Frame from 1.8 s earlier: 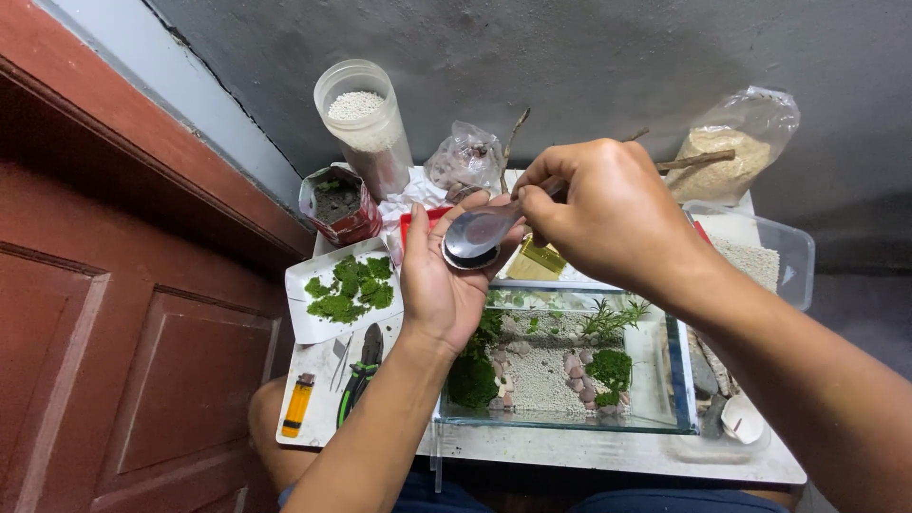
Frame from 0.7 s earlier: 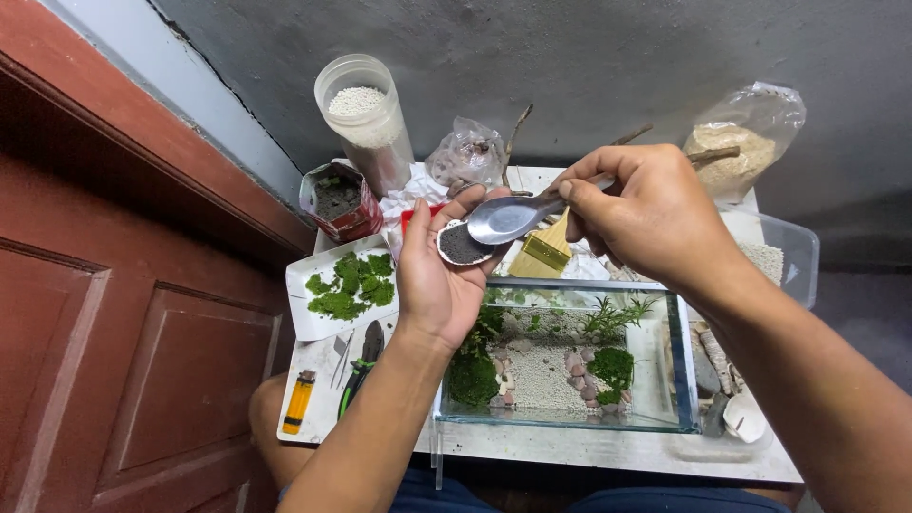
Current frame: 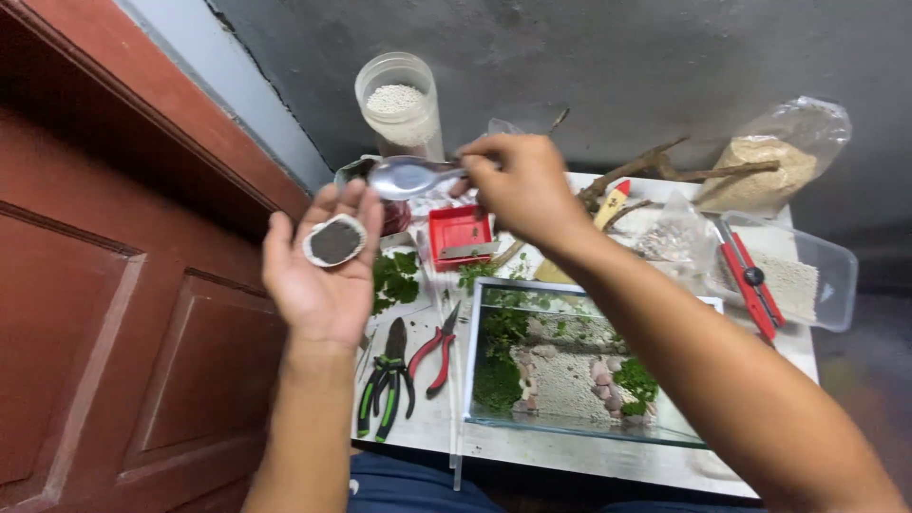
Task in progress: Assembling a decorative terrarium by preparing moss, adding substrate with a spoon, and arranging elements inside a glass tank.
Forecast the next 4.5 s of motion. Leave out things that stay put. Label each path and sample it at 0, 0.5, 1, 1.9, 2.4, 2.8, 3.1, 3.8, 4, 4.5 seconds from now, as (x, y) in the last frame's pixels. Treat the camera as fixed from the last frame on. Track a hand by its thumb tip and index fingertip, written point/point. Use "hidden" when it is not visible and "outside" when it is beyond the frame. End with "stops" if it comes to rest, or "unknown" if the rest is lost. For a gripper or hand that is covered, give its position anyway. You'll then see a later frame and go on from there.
metal spoon: (425, 175) (378, 181) (373, 197) stops
white shell filled with dark soil: (335, 241) (317, 264) (477, 290) (580, 338) (571, 329) (561, 328) (470, 311) (353, 318) (399, 291) (554, 290)
left hand: (275, 212)/(332, 190) (262, 236)/(313, 213) (442, 243)/(485, 238) (549, 274)/(604, 296) (541, 274)/(600, 293) (533, 274)/(593, 291) (430, 257)/(496, 269) (324, 280)/(357, 282) (368, 246)/(403, 250) (516, 214)/(565, 236)
right hand: (470, 163)/(456, 158) (398, 171)/(389, 178) (512, 310)/(514, 226) (584, 373)/(585, 310) (578, 424)/(590, 321) (570, 425)/(582, 318) (582, 348)/(607, 262) (469, 263)/(465, 248) (473, 253)/(479, 281) (558, 328)/(557, 238)

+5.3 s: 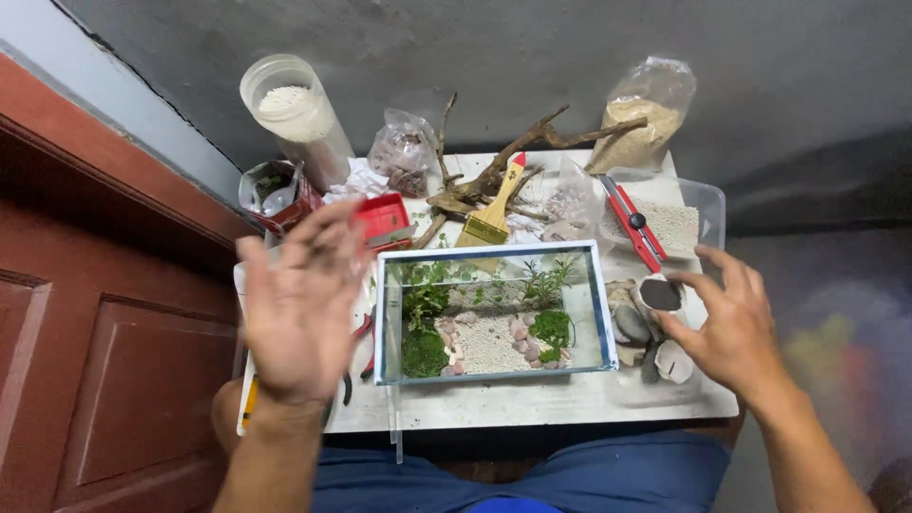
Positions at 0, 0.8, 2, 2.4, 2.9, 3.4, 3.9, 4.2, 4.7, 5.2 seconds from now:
white shell filled with dark soil: (660, 295) (651, 317) (648, 320) (671, 320) (674, 366) stops
white paper tray of moss: (296, 284) (296, 284) (296, 284) (296, 284) (296, 284) (296, 284) (296, 284) (296, 284) (301, 290) (258, 287)
left hand: (244, 245)/(337, 203) (215, 287)/(217, 280) (211, 292)/(213, 285) (210, 293)/(207, 286) (207, 296)/(202, 287) (205, 300)/(201, 291) (215, 289)/(210, 280) (237, 294)/(232, 285) (248, 296)/(247, 289) (205, 307)/(207, 294)
right hand: (656, 317)/(668, 276) (651, 340)/(665, 302) (653, 344)/(656, 302) (673, 343)/(683, 308) (679, 391)/(687, 355) (679, 397)/(701, 364) (636, 297)/(654, 262) (416, 255)/(415, 221) (342, 246)/(350, 243) (312, 268)/(321, 265)

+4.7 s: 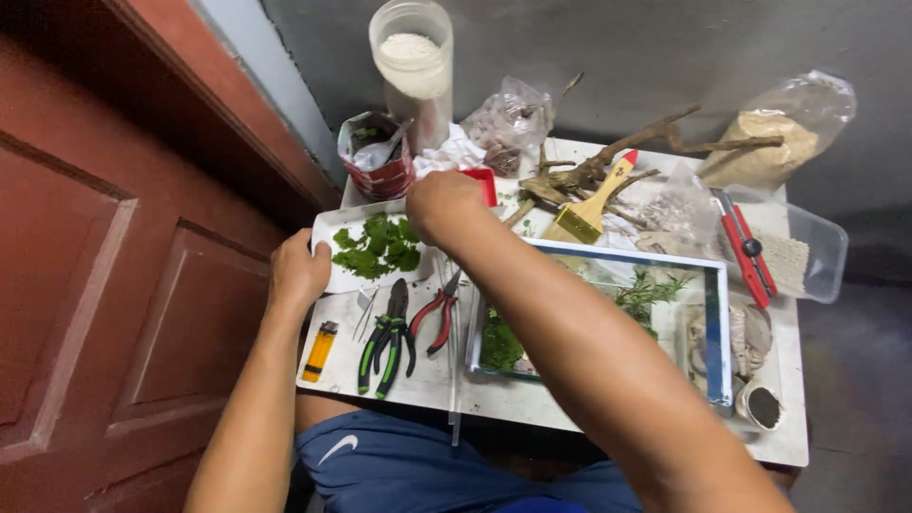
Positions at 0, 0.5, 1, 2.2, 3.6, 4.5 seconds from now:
white shell filled with dark soil: (761, 408) (761, 408) hidden hidden (764, 405) (678, 356)
white paper tray of moss: (373, 247) (340, 237) (468, 216) (566, 256) (557, 249) (557, 249)
small green moss clump: hidden hidden (413, 209) (500, 240) stops
left hand: (322, 243)/(318, 235) (288, 247)/(288, 234) (379, 205)/(363, 166) (472, 230)/(462, 210) (369, 252)/(382, 231) (539, 398)/(578, 359)
right hand: (422, 209)/(428, 208) (394, 227)/(399, 225) (564, 216)/(597, 229) (646, 272)/(659, 290) (744, 417)/(774, 392) (645, 389)/(650, 313)

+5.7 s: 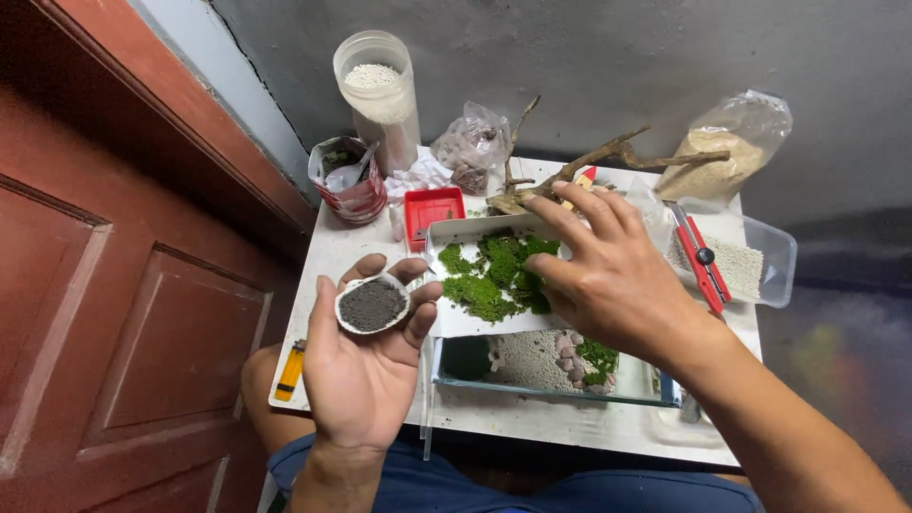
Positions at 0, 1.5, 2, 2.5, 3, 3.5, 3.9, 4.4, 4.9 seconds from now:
white shell filled with dark soil: (372, 305) (477, 314) (480, 312) (488, 318) (485, 315) (493, 318) (492, 317) (491, 316) (407, 300)
round green moss clump: (527, 284) (487, 283) (492, 298) (504, 304) (494, 316) (509, 309) (505, 309) (506, 310) (420, 291)
left hand: (323, 284)/(383, 264) (434, 282)/(494, 262) (439, 280)/(495, 262) (455, 282)/(513, 260) (451, 280)/(508, 260) (459, 283)/(518, 263) (454, 282)/(512, 265) (458, 281)/(512, 275) (364, 270)/(425, 253)
right hand: (547, 281)/(537, 268) (495, 282)/(501, 277) (512, 314)/(506, 288) (507, 317)/(521, 286) (509, 336)/(503, 301) (509, 323)/(520, 290) (508, 350)/(514, 286) (511, 375)/(503, 291) (590, 344)/(624, 239)

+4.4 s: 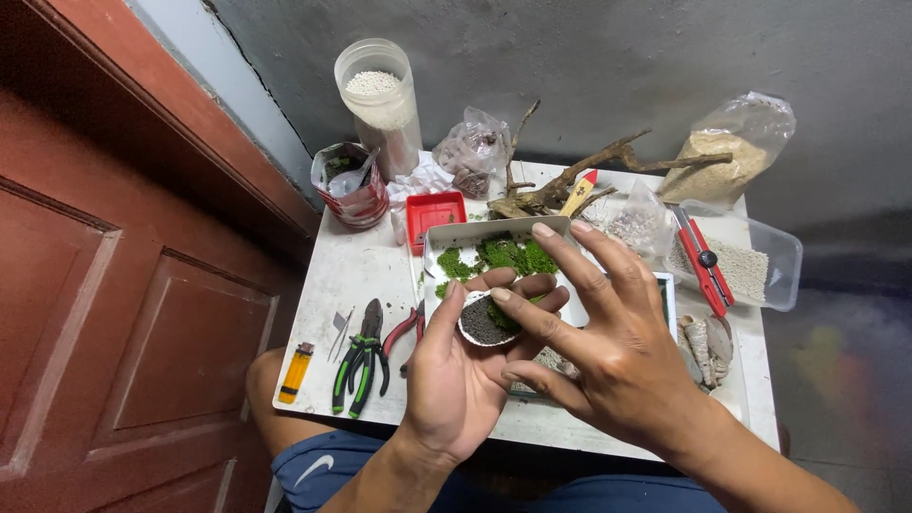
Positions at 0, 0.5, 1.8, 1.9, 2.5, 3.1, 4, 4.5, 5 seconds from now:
white shell filled with dark soil: (489, 319) (404, 303) (360, 279) (333, 276) (264, 301) (353, 309) (347, 322) (368, 311) (370, 311)
white paper tray of moss: (499, 262) (499, 262) (538, 250) (563, 223) (610, 212) (505, 264) (462, 252) stops
round green moss clump: (502, 313) (417, 295) (372, 269) (344, 266) (275, 289) (363, 297) (358, 310) (380, 299) (381, 300)
small green moss clump: (453, 264) hidden (472, 231) (497, 205) (550, 191) (447, 251) stops
left hand: (456, 284)/(509, 278) (362, 273)/(422, 256) (319, 260)/(364, 242) (292, 258)/(340, 242) (221, 288)/(264, 262) (307, 292)/(359, 266) (299, 306)/(354, 278) (315, 295)/(374, 265) (320, 294)/(376, 267)
right hand: (506, 378)/(499, 294) (586, 347)/(619, 243) (609, 230)/(600, 241) (631, 210)/(628, 236) (682, 201)/(675, 227) (559, 240)/(551, 256) (560, 243)/(593, 186) (480, 263)/(489, 235) (462, 240)/(438, 238)

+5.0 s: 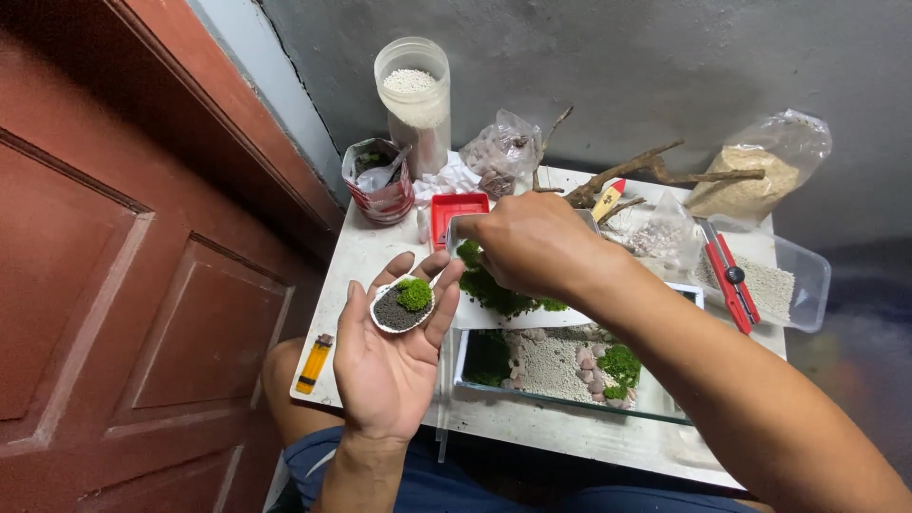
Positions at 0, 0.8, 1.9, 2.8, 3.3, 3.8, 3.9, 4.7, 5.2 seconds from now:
white shell filled with dark soil: (402, 305) (400, 307) (498, 323) (510, 318) (508, 318) (509, 319) (509, 319) (517, 320) (517, 323)
small green moss clump: (467, 252) hidden (497, 322) (514, 302) (507, 310) (504, 311) (503, 311) (506, 324) (495, 309)
left hand: (354, 285)/(410, 261) (351, 287)/(409, 263) (465, 277)/(528, 258) (497, 290)/(529, 269) (495, 292)/(529, 263) (474, 281)/(523, 275) (474, 281)/(526, 275) (495, 301)/(530, 273) (508, 318)/(533, 265)
right hand: (493, 239)/(468, 237) (496, 258)/(489, 241) (515, 321)/(517, 305) (525, 316)/(542, 287) (528, 301)/(526, 281) (516, 321)/(493, 290) (515, 323)/(494, 294) (518, 312)/(520, 284) (509, 300)/(511, 262)

